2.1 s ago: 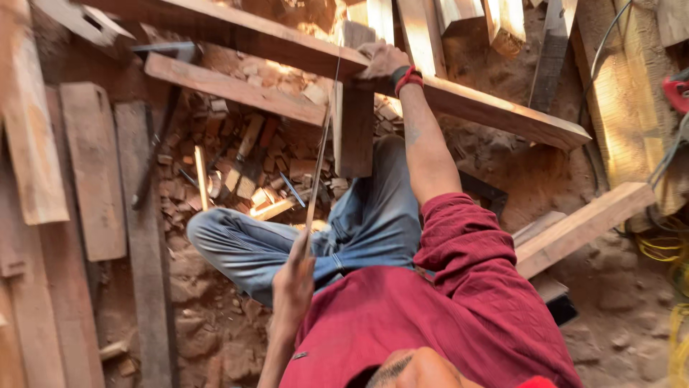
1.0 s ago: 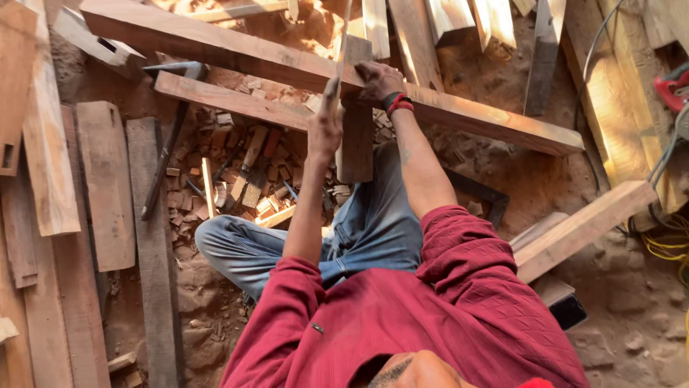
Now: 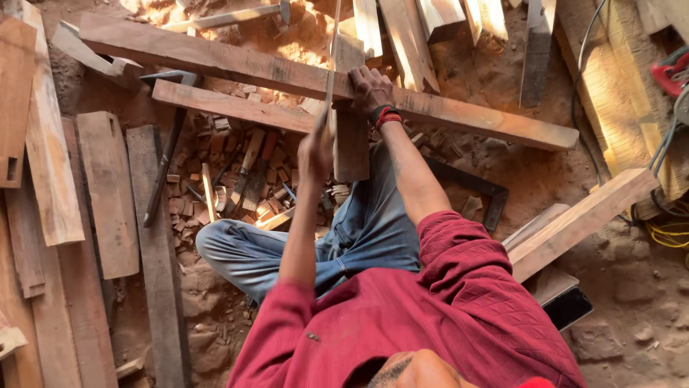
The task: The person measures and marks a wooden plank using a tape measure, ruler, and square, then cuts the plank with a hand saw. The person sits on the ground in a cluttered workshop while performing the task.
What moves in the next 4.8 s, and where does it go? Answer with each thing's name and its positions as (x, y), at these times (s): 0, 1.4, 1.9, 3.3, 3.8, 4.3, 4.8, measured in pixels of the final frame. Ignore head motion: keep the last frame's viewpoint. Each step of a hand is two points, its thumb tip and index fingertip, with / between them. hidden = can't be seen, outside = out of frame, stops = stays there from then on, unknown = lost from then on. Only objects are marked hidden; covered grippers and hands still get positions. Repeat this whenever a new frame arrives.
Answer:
hand saw: (334, 59) (332, 61) (319, 173) (317, 163) (321, 145) (333, 50) (327, 100)
left hand: (330, 137)/(323, 110) (329, 131)/(321, 101) (317, 270)/(303, 242) (315, 260)/(300, 232) (322, 239)/(307, 215) (330, 126)/(320, 99) (323, 194)/(316, 172)

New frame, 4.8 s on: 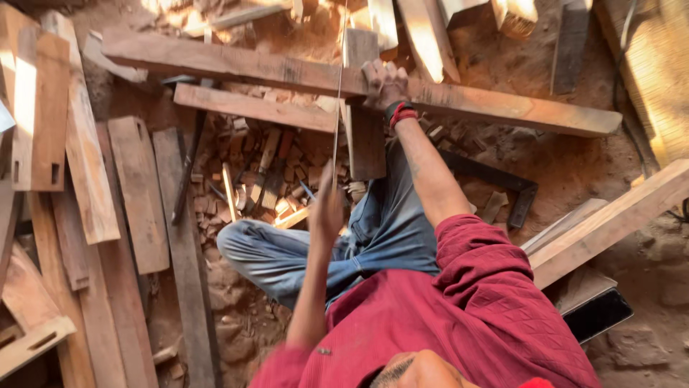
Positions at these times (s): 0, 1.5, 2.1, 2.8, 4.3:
hand saw: (339, 97) (342, 62) (335, 132) (336, 132) (334, 152)
left hand: (338, 193)/(329, 171) (345, 142)/(332, 112) (339, 219)/(324, 195) (336, 216)/(324, 195) (334, 246)/(317, 222)
right hand: (365, 91)/(364, 67) (362, 95)/(364, 61) (364, 93)/(367, 67) (365, 95)/(367, 63) (358, 80)/(363, 51)

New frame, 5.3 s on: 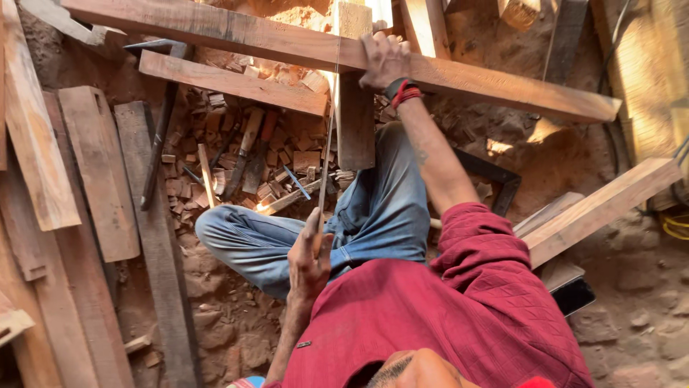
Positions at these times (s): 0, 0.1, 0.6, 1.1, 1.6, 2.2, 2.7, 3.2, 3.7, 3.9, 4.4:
hand saw: (328, 145) (329, 141) (337, 56) (337, 43) (322, 155) (337, 48) (343, 27) (324, 160) (338, 68) (324, 170) (336, 75)
left hand: (329, 236)/(313, 212) (333, 223)/(317, 200) (337, 136)/(328, 105) (338, 123)/(327, 92) (326, 240)/(308, 216) (339, 127)/(328, 97) (337, 117)/(327, 83) (325, 247)/(308, 226) (335, 158)/(326, 127) (326, 255)/(312, 233) (333, 160)/(323, 132)
right hand: (360, 73)/(362, 30) (363, 70)/(359, 25) (359, 79)/(363, 27) (363, 77)/(361, 31) (357, 77)/(362, 26) (359, 75)/(363, 25) (362, 72)/(361, 29) (358, 73)/(362, 28) (359, 72)/(362, 24) (358, 67)/(360, 15) (367, 57)/(364, 24)

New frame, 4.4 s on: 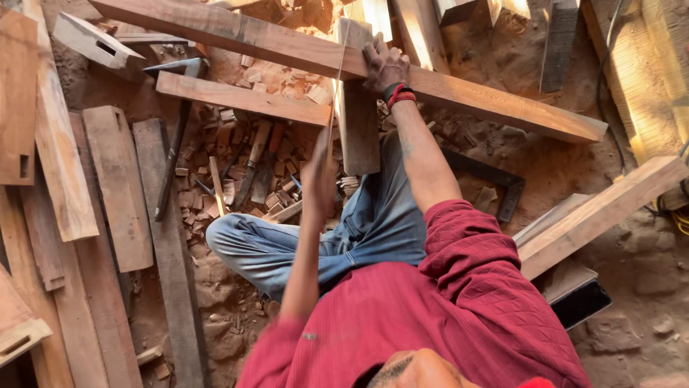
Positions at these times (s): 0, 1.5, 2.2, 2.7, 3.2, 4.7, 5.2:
hand saw: (337, 86) (332, 156) (339, 120) (353, 66) (344, 100) (352, 58) (338, 136)
long wooden plank: (344, 61) (354, 71) stops
left hand: (337, 167)/(326, 140) (322, 245)/(308, 217) (337, 194)/(326, 169) (351, 130)/(339, 101) (341, 183)/(330, 154) (351, 125)/(341, 96) (335, 224)/(324, 201)
right hand: (368, 70)/(364, 39) (367, 91)/(355, 49) (370, 89)/(360, 57) (376, 88)/(361, 55) (376, 88)/(359, 53) (371, 91)/(357, 51) (371, 87)/(355, 47)

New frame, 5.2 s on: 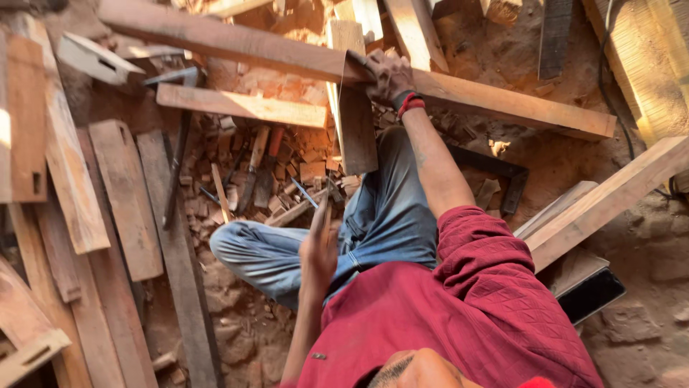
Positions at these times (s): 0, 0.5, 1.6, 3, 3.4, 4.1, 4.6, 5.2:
hand saw: (334, 135) (331, 159) (349, 58) (352, 36) (333, 168) (334, 169) (340, 111) (351, 58)
left hand: (336, 223)/(323, 200) (335, 241)/(320, 218) (345, 127)/(340, 94) (348, 116)/(338, 85) (331, 261)/(319, 239) (334, 257)/(320, 233) (339, 194)/(330, 169) (350, 121)/(342, 92)
right hand: (367, 84)/(348, 45) (368, 87)/(357, 55) (367, 87)/(353, 34) (358, 83)/(354, 35) (373, 84)/(357, 38) (379, 76)/(358, 42) (366, 80)/(357, 40) (356, 85)/(357, 42)

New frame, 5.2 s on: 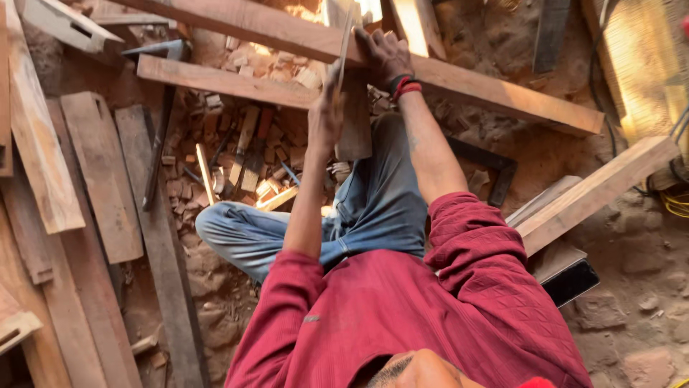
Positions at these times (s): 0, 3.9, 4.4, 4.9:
hand saw: (347, 38) (331, 174) (330, 206) (332, 157)
long wooden plank: (350, 48) (567, 144) stops
left hand: (343, 104)/(336, 73) (334, 219)/(321, 201) (331, 220)/(325, 203) (335, 225)/(320, 202)

